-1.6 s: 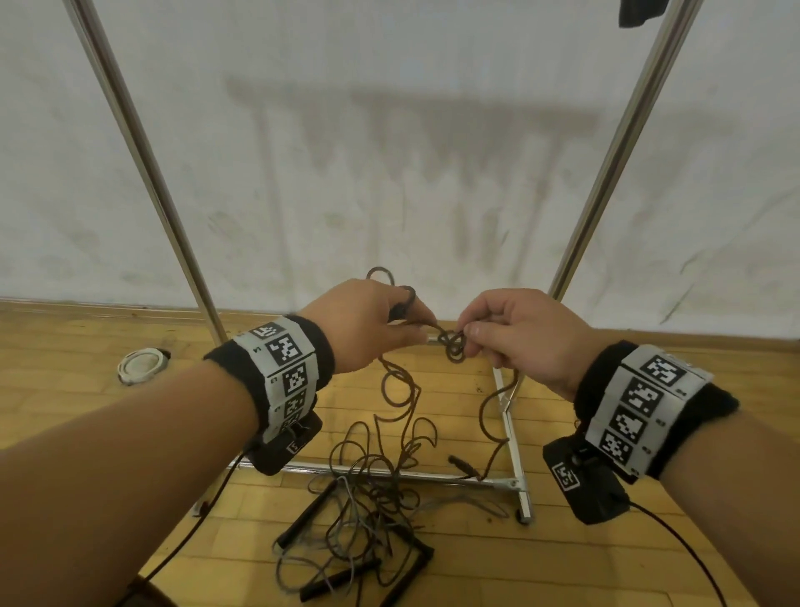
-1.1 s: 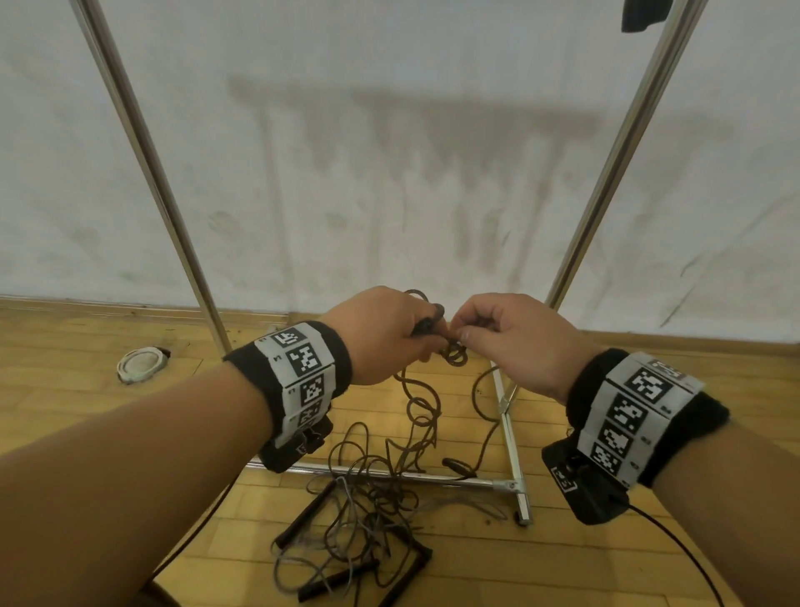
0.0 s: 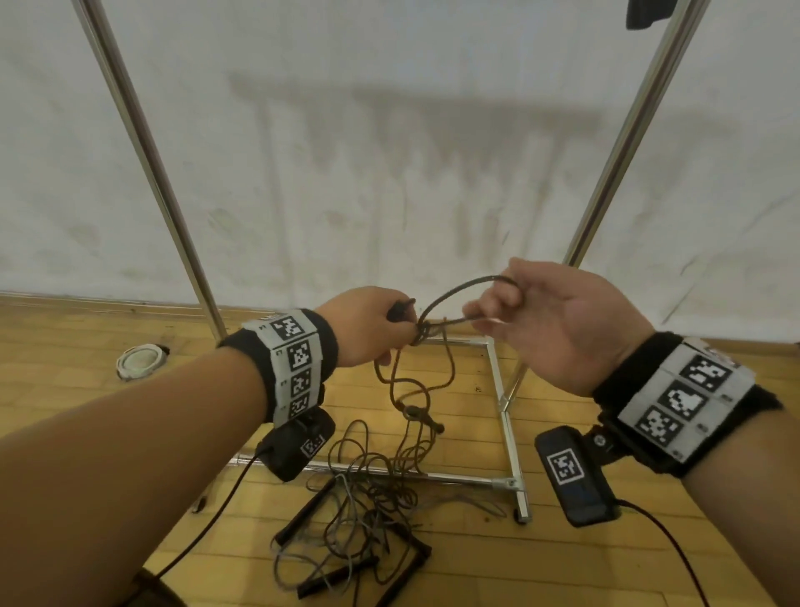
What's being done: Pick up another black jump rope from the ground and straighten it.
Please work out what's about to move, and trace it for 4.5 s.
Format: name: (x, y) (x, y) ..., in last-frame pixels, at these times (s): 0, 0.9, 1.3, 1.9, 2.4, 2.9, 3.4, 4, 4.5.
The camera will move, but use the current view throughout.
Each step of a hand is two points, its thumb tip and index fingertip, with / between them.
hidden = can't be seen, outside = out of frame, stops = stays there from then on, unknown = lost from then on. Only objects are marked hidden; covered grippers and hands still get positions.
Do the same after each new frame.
black jump rope: (422, 340) (407, 351) (431, 355) (412, 349) (424, 341) (389, 338) (437, 356) (420, 344) (428, 357)
left hand: (415, 325)/(414, 334) (401, 322)/(400, 330) (425, 332)/(422, 338) (413, 323)/(413, 328) (424, 328)/(413, 331) (368, 323)/(363, 327) (425, 336)/(435, 330) (404, 299)/(419, 270) (444, 330)/(441, 326)
right hand: (501, 262)/(509, 302) (501, 349)/(482, 318) (454, 313)/(458, 331) (437, 334)/(428, 298) (434, 306)/(437, 317) (551, 262)/(541, 275) (437, 327)/(436, 324) (463, 321)/(462, 348) (460, 302)/(442, 306)

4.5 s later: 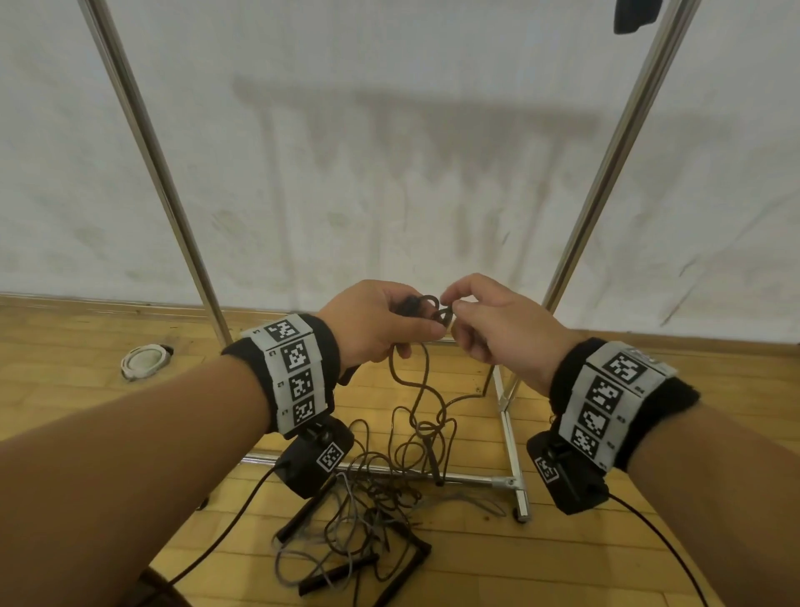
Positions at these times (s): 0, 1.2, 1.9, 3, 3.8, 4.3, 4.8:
black jump rope: (425, 353) (441, 362) (418, 361) (426, 359) (429, 365) (432, 373) (437, 352)
left hand: (440, 326)/(437, 322) (435, 331)/(425, 318) (415, 343)/(425, 330) (426, 336)/(413, 318) (440, 343)/(424, 325) (439, 357)/(427, 333) (446, 329)/(414, 311)
right hand: (456, 299)/(438, 304) (437, 333)/(442, 335) (445, 291)/(442, 308) (425, 323)/(420, 332) (449, 315)/(459, 334) (462, 274)/(455, 304) (435, 298)/(430, 310)

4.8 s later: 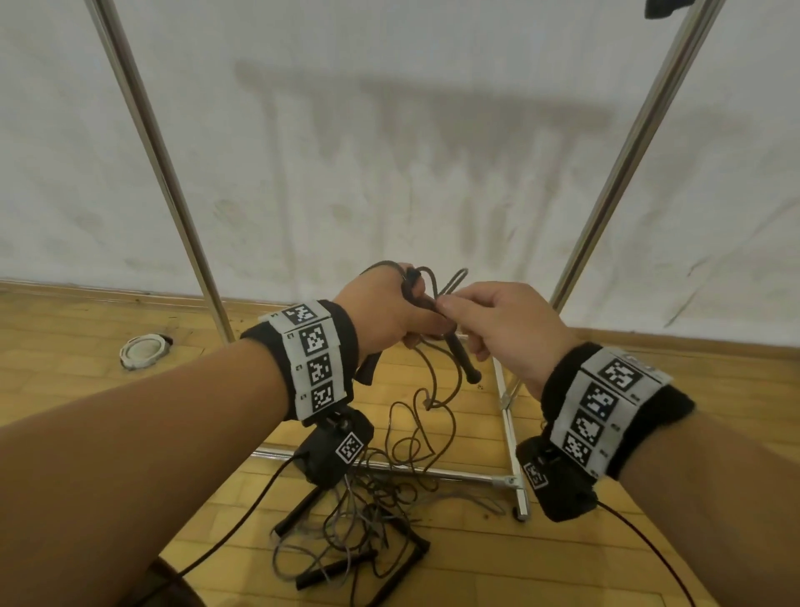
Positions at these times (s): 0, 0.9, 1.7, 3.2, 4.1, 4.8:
black jump rope: (444, 350) (431, 340) (438, 381) (453, 376) (464, 325) (455, 375)
left hand: (453, 328)/(420, 308) (422, 339)/(411, 330) (435, 346)/(425, 339) (480, 346)/(474, 322) (444, 273)/(450, 271) (467, 328)/(466, 332)
right hand: (443, 295)/(437, 308) (428, 293)/(426, 307) (427, 365)/(432, 339) (521, 253)/(516, 278) (465, 358)/(441, 359) (523, 248)/(504, 271)

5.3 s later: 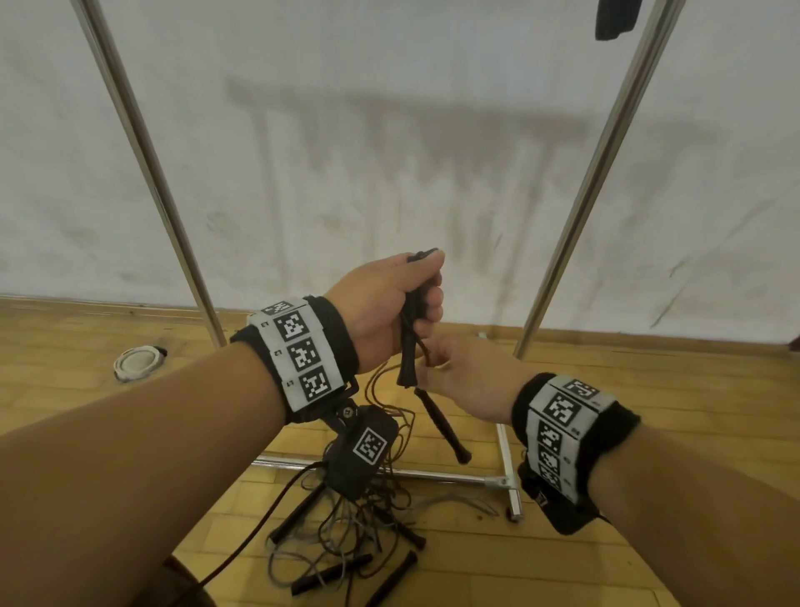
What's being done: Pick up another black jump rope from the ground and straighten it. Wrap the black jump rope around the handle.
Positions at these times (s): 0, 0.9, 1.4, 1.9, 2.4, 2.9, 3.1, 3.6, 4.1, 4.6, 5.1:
black jump rope: (409, 363) (434, 372) (433, 290) (398, 346) (424, 379) (422, 325) (407, 377) (420, 323) (420, 371) (366, 305) (436, 369)
left hand: (437, 260)/(435, 281) (432, 359)/(438, 355) (417, 244)/(400, 269) (314, 229)/(316, 236) (451, 335)/(447, 333) (306, 280)/(296, 290) (379, 322)/(387, 299) (397, 303)/(387, 317) (434, 354)/(449, 319) (351, 299)/(350, 305) (422, 323)/(441, 323)
right hand: (401, 367)/(406, 370) (457, 290)/(454, 330) (428, 311)/(426, 337) (540, 326)/(556, 344) (448, 343)/(452, 356) (544, 360)/(562, 387) (482, 350)/(495, 370) (475, 345)/(484, 365) (449, 342)/(459, 367) (528, 355)/(540, 378) (502, 360)/(486, 317)

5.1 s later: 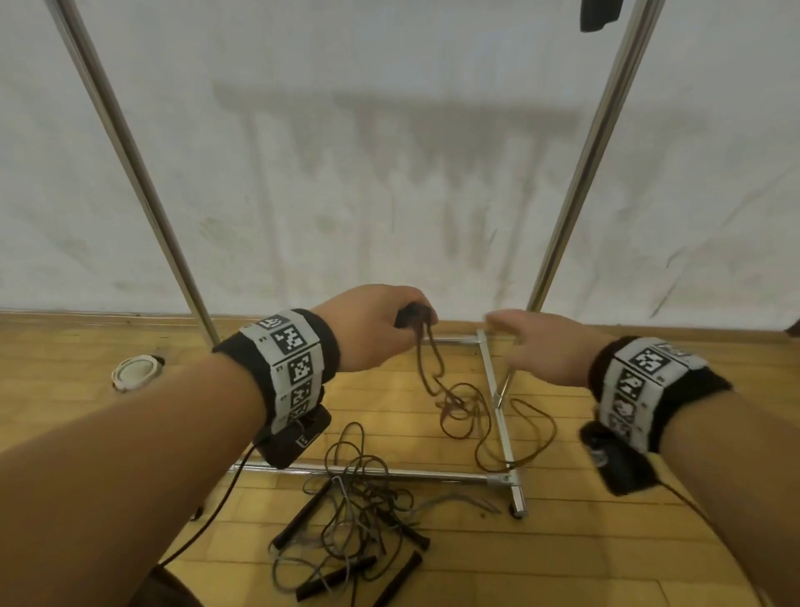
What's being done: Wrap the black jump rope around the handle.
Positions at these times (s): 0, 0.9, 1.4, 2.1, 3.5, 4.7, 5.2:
black jump rope: (431, 369) (411, 291) (446, 329) (430, 359) (451, 398) (462, 362) (411, 366)
left hand: (416, 324)/(435, 322) (386, 217)/(407, 189) (432, 347)/(427, 331) (408, 380)/(410, 372) (412, 402)/(422, 387) (447, 367)/(449, 355) (372, 373)/(387, 371)
right hand: (498, 358)/(481, 314) (423, 266)/(404, 312) (459, 315)/(475, 345) (443, 343)/(442, 345) (447, 341)/(447, 353) (453, 320)/(460, 348) (404, 392)/(418, 404)

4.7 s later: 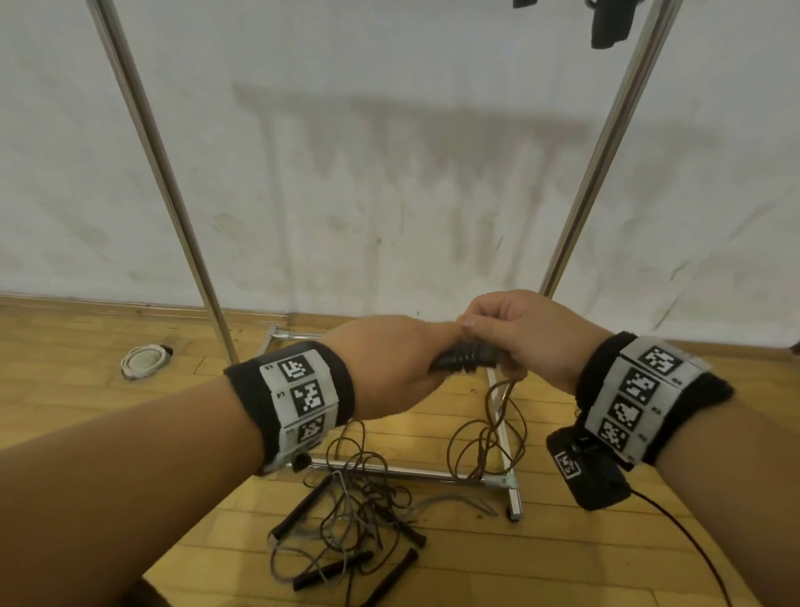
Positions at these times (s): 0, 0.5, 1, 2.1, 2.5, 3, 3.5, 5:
black jump rope: (466, 358) (416, 361) (451, 396) (437, 308) (435, 294) (444, 291) (436, 288) (431, 307)
left hand: (452, 362)/(454, 351) (378, 366)/(393, 366) (433, 395)/(436, 374) (434, 372)/(451, 342) (422, 352)/(442, 320) (445, 290)/(441, 318) (434, 296)/(438, 307) (437, 330)/(435, 317)
right hand: (460, 318)/(466, 345) (410, 384)/(422, 398) (438, 365)/(440, 372) (428, 317)/(443, 363) (431, 305)/(456, 342) (442, 312)/(450, 353) (436, 328)/(443, 360) (450, 263)/(428, 306)

